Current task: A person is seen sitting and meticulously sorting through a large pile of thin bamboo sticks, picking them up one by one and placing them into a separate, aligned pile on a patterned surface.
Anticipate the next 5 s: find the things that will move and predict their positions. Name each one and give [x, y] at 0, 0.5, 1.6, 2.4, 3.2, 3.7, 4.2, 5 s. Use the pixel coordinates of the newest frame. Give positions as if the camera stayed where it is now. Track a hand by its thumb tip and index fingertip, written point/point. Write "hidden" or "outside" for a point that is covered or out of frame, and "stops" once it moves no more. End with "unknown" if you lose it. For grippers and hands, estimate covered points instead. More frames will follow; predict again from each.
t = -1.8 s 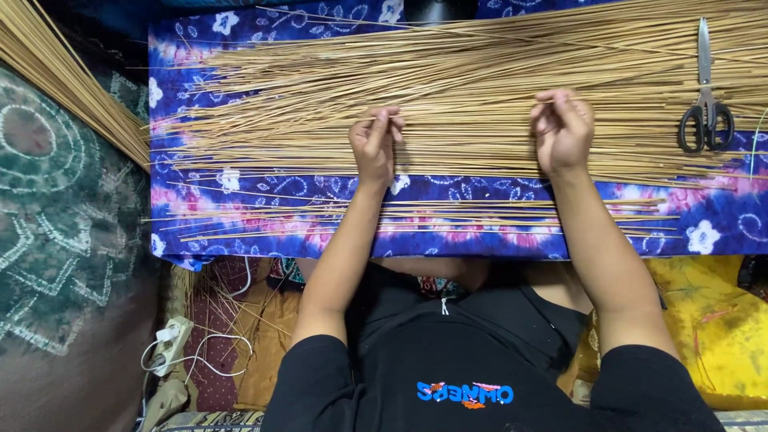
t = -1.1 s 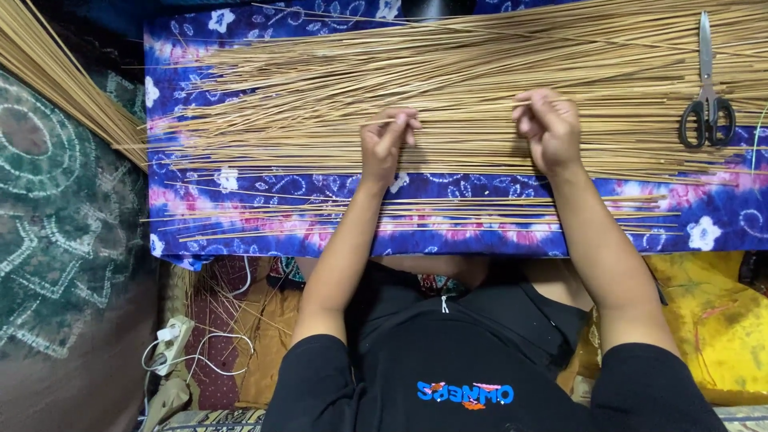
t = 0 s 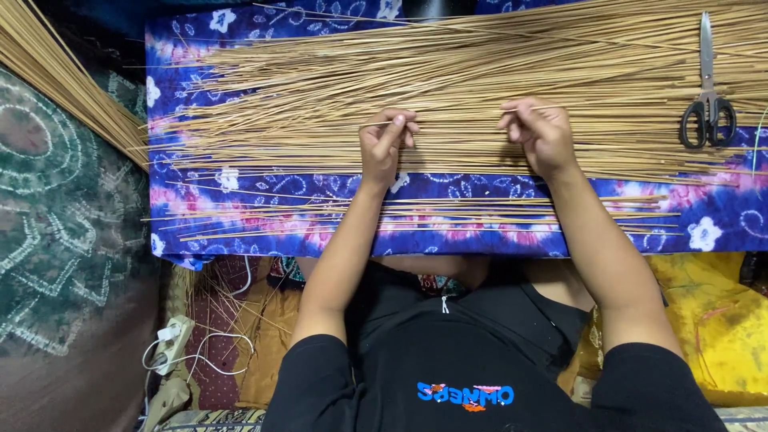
left hand: [403, 117]/[414, 117] [388, 113]/[402, 113] [363, 110]/[372, 110] [382, 113]/[403, 116] [374, 110]/[398, 111] [382, 109]/[405, 109] [393, 109]/[413, 112] [393, 108]/[408, 112]
right hand: [522, 104]/[506, 106] [523, 109]/[507, 104] [574, 87]/[547, 84] [533, 97]/[515, 98] [569, 87]/[547, 95] [545, 89]/[522, 100] [537, 97]/[516, 101] [531, 98]/[515, 101]

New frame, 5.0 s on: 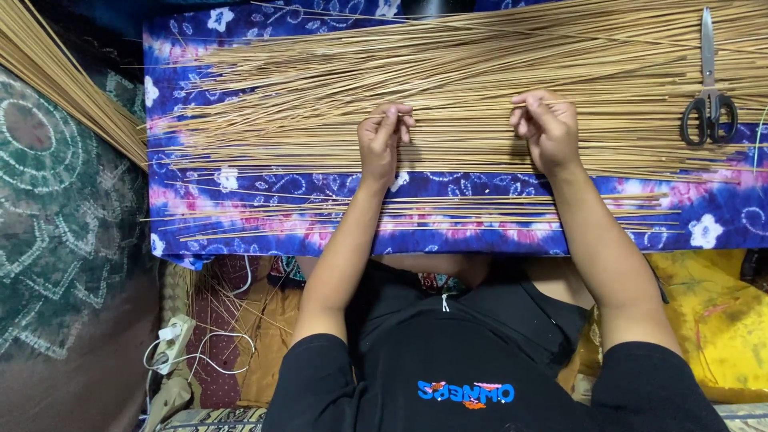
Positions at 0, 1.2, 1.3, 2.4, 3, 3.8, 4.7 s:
left hand: [392, 106]/[408, 111] [361, 105]/[375, 106] [392, 108]/[403, 111] [381, 108]/[391, 106] [372, 103]/[386, 100] [381, 106]/[397, 109] [401, 111]/[413, 112]
right hand: [531, 96]/[516, 98] [556, 88]/[543, 91] [529, 97]/[516, 101] [568, 86]/[551, 90] [583, 84]/[561, 86] [549, 90]/[530, 94] [539, 95]/[526, 96]

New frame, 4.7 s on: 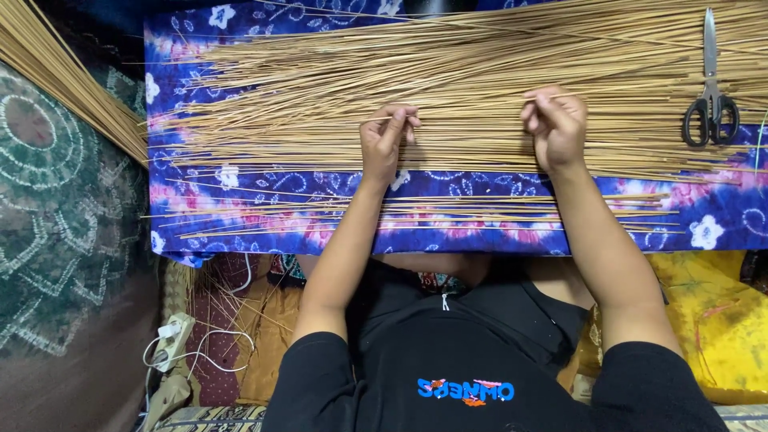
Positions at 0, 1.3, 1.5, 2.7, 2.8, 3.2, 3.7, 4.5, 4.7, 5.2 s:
thin bamboo stick: [432, 110] [432, 125] [432, 129] [436, 112] [439, 119] [444, 123] [441, 69] [436, 86] [432, 86] [433, 73]
left hand: [402, 109]/[414, 110] [375, 131]/[391, 128] [373, 135]/[388, 132] [381, 118]/[391, 117] [413, 123]/[426, 124] [399, 120]/[410, 118] [399, 71]/[412, 69] [379, 80]/[388, 91] [369, 76]/[381, 88] [360, 77]/[374, 86]
right hand: [541, 93]/[527, 94] [557, 98]/[540, 99] [557, 101]/[538, 103] [601, 81]/[583, 83] [543, 99]/[534, 99] [537, 109]/[522, 111] [542, 51]/[526, 52] [527, 76]/[509, 91] [523, 95]/[518, 99] [559, 58]/[548, 53]

